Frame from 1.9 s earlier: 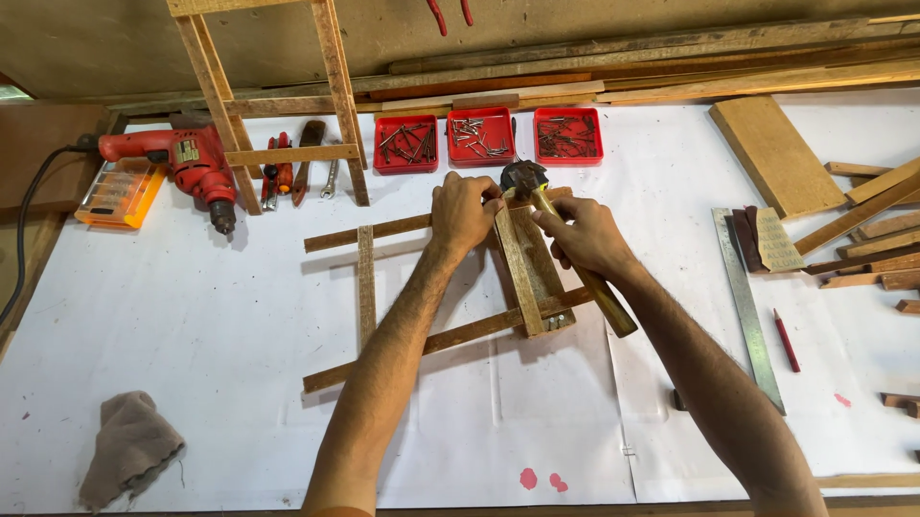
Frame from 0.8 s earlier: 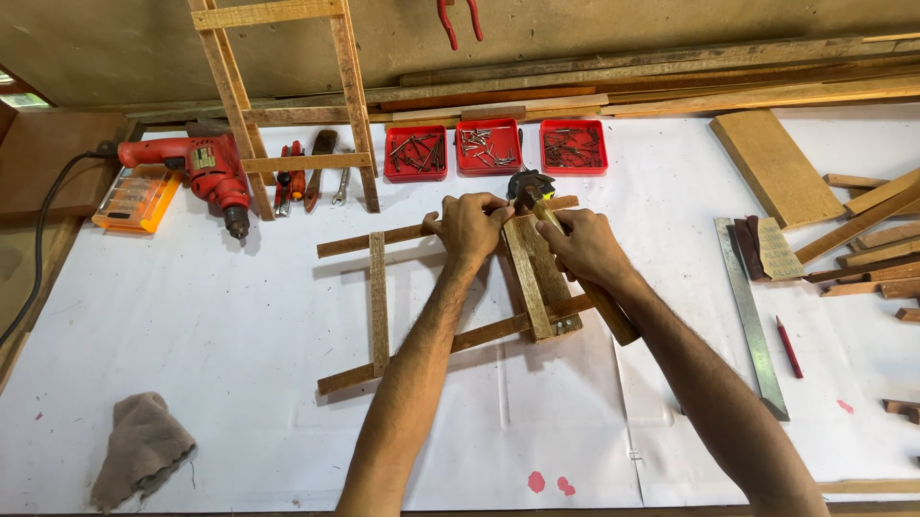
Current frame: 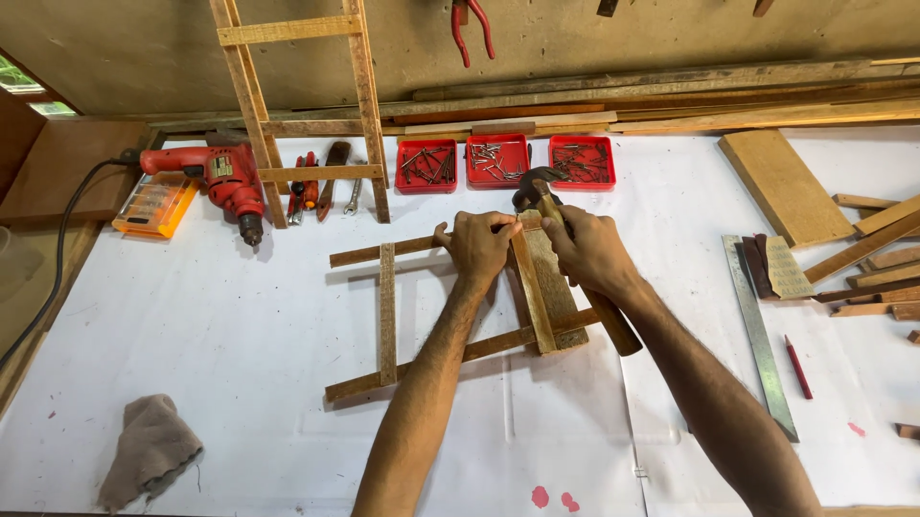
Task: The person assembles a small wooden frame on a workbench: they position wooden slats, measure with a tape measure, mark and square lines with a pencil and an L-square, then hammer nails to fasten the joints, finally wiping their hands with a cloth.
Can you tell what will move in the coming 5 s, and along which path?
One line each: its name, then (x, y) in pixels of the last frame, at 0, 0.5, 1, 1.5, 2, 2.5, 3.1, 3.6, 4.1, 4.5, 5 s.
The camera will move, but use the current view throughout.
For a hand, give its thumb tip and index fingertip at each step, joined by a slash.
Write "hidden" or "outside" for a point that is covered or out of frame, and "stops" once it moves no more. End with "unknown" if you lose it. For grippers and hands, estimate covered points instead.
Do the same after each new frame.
claw hammer with wooden handle: (578, 256) (578, 255) (577, 264) (577, 257) (579, 255) (599, 263) (602, 289) (592, 299) (618, 198) (614, 165) (560, 170)
left hand: (521, 225)/(511, 225) (522, 224)/(512, 224) (523, 225)/(512, 224) (522, 225)/(513, 226) (522, 225)/(514, 227) (525, 236)/(507, 207) (525, 244)/(501, 233) (523, 247)/(497, 235) (525, 245)/(507, 238) (523, 225)/(506, 217) (533, 231)/(515, 200)
right hand: (545, 220)/(547, 225) (542, 224)/(546, 227) (544, 226)/(551, 242) (547, 219)/(551, 229) (546, 221)/(552, 232) (560, 228)/(578, 231) (567, 273)/(583, 264) (554, 280)/(577, 264) (660, 182)/(578, 187) (585, 172)/(584, 174) (540, 145)/(543, 171)

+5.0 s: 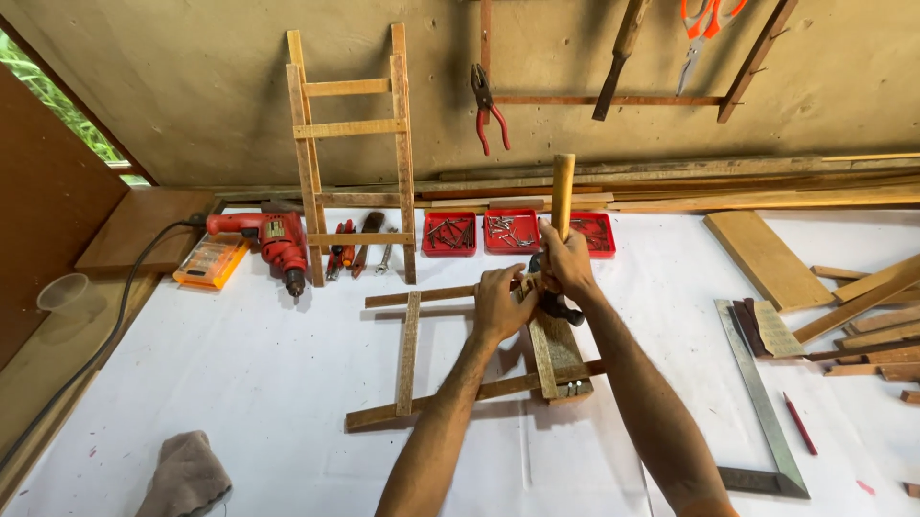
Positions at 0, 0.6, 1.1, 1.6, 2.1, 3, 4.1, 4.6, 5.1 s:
claw hammer with wooden handle: (561, 241) (541, 248) (543, 244) (550, 264) (552, 269) (553, 273) (554, 278) (560, 264) (554, 265)
wooden slat frame with two crossbars: (471, 346) (469, 355) (469, 357) (472, 368) (472, 367) (471, 365) (466, 365) (470, 372) (468, 374)
left hand: (538, 293)/(523, 266) (530, 290)/(525, 283) (532, 290)/(523, 289) (530, 298)/(520, 300) (531, 300)/(521, 304) (530, 298)/(521, 299) (530, 301)/(520, 296) (534, 302)/(526, 295) (521, 306)/(518, 294)
right hand: (544, 220)/(547, 242) (521, 233)/(529, 255) (523, 236)/(531, 256) (530, 251)/(535, 270) (533, 258)/(540, 279) (533, 262)/(540, 282) (533, 270)/(534, 284) (539, 252)/(542, 275) (532, 251)/(541, 274)

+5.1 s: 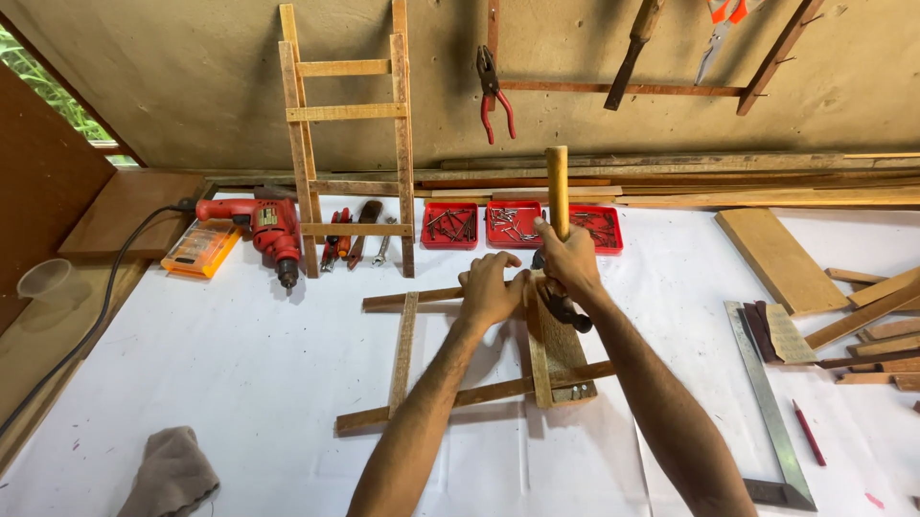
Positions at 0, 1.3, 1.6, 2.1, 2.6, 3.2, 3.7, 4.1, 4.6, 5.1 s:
claw hammer with wooden handle: (559, 238) (624, 278) (620, 284) (624, 279) (634, 270) (708, 266) (611, 312) (600, 305) (609, 311) (612, 315)
wooden slat frame with two crossbars: (469, 346) (477, 314) (475, 317) (480, 330) (482, 326) (481, 328) (480, 328) (474, 326) stops
left hand: (523, 280)/(521, 267) (550, 279)/(538, 277) (546, 283)/(528, 294) (548, 289)/(533, 276) (547, 287)/(540, 284) (549, 289)/(542, 283) (548, 290)/(543, 279) (540, 288)/(532, 277) stops
right hand: (537, 224)/(545, 247) (597, 277)/(602, 288) (598, 280)/(603, 286) (598, 283)/(603, 288) (613, 263)/(626, 268) (686, 276)/(675, 242) (637, 275)/(607, 292) (581, 311)/(578, 271) (591, 296)/(585, 266) (590, 299)/(585, 268)

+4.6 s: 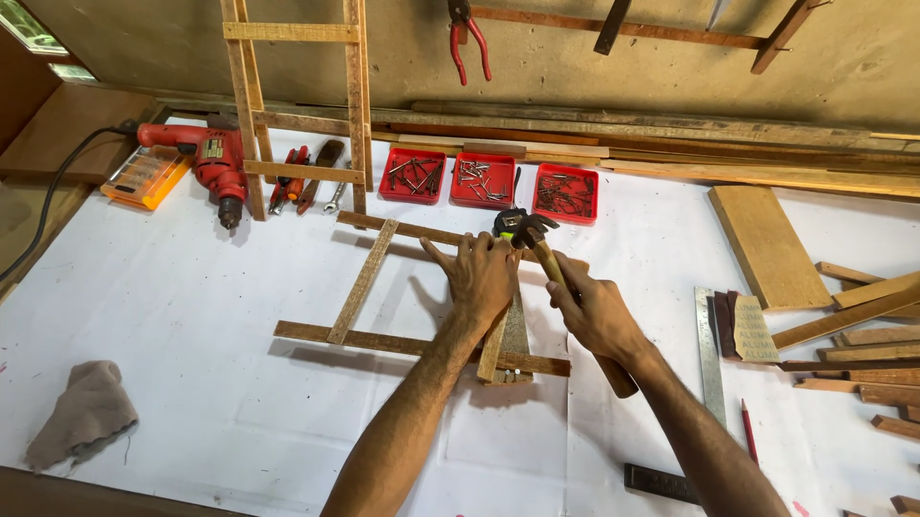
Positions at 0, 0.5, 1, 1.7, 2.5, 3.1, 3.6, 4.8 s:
claw hammer with wooden handle: (572, 302) (574, 306) (573, 305) (566, 305) (599, 338) (593, 330) (567, 295) (545, 286)
wooden slat frame with two crossbars: (431, 294) (432, 298) (433, 296) (434, 299) (435, 305) (417, 282) (402, 297) (426, 267)
left hand: (512, 258)/(504, 250) (511, 259)/(502, 249) (510, 261)/(505, 247) (510, 266)/(503, 251) (506, 324)/(492, 289) (493, 335)/(494, 314) (475, 309)/(479, 294) (516, 308)/(519, 284)
right hand: (553, 284)/(553, 248) (551, 287)/(553, 251) (552, 289)/(551, 253) (547, 288)/(546, 254) (560, 326)/(586, 324) (559, 319)/(578, 307) (536, 289)/(554, 271) (529, 302)/(545, 275)

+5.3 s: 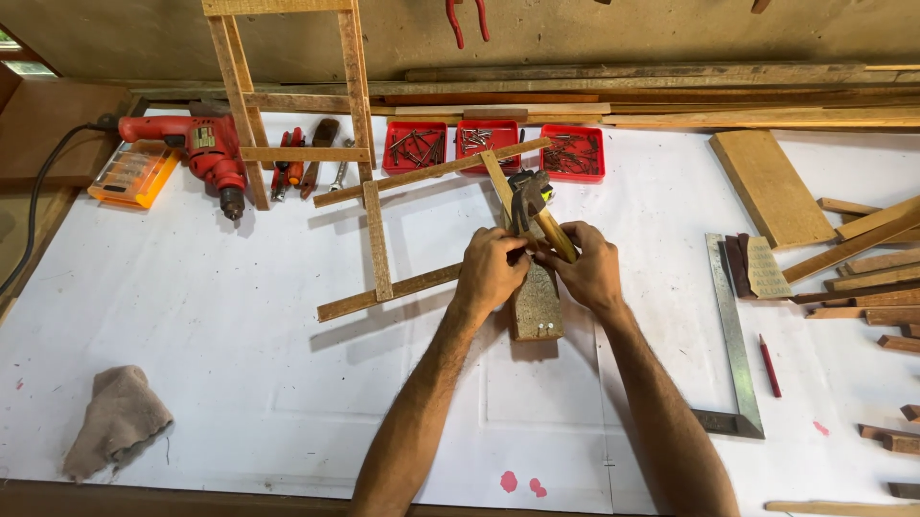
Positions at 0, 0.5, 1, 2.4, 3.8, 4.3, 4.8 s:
claw hammer with wooden handle: (561, 241) (555, 246) (555, 247) (636, 282) (616, 314) stops
left hand: (527, 260)/(526, 241) (524, 260)/(525, 250) (525, 259)/(519, 234) (524, 256)/(527, 246) (557, 176)/(554, 173) (547, 151)/(550, 145) (538, 155)/(542, 153)
right hand: (538, 253)/(558, 232) (535, 258)/(549, 233) (536, 260)/(552, 233) (606, 263)/(629, 257) (597, 187)/(595, 180) (562, 173)/(557, 161) (565, 175)/(555, 161)

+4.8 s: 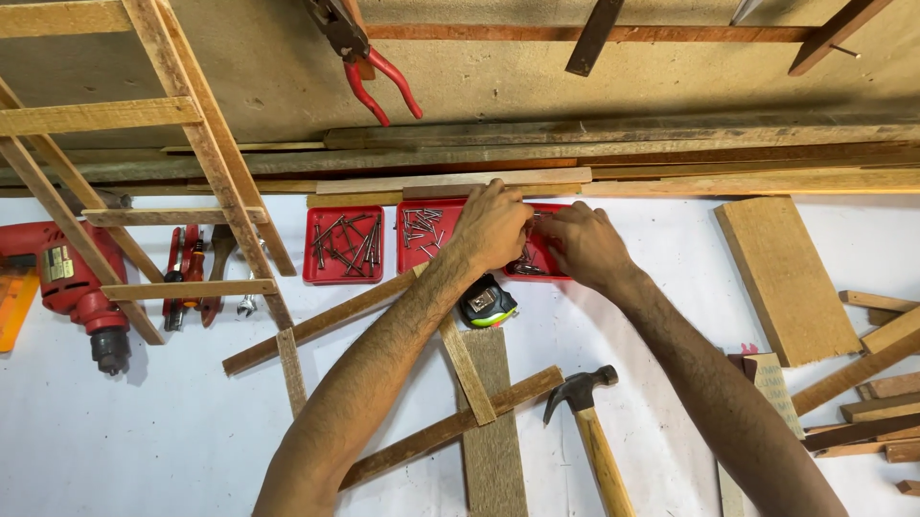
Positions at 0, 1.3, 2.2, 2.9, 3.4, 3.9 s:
claw hammer with wooden handle: (599, 452) (599, 452) (599, 452) (599, 452) (633, 454) (581, 507)
small metal nail: hidden hidden (563, 268) (485, 429) (464, 414) hidden
left hand: (516, 231)/(521, 226) (515, 230)/(515, 223) (545, 300)/(553, 271) (498, 445)/(484, 432) (467, 426)/(465, 408) (500, 422)/(491, 404)
right hand: (552, 249)/(539, 229) (541, 249)/(537, 232) (575, 256)/(564, 247) (605, 420)/(622, 392) (602, 418)/(620, 408) (532, 477)/(557, 441)

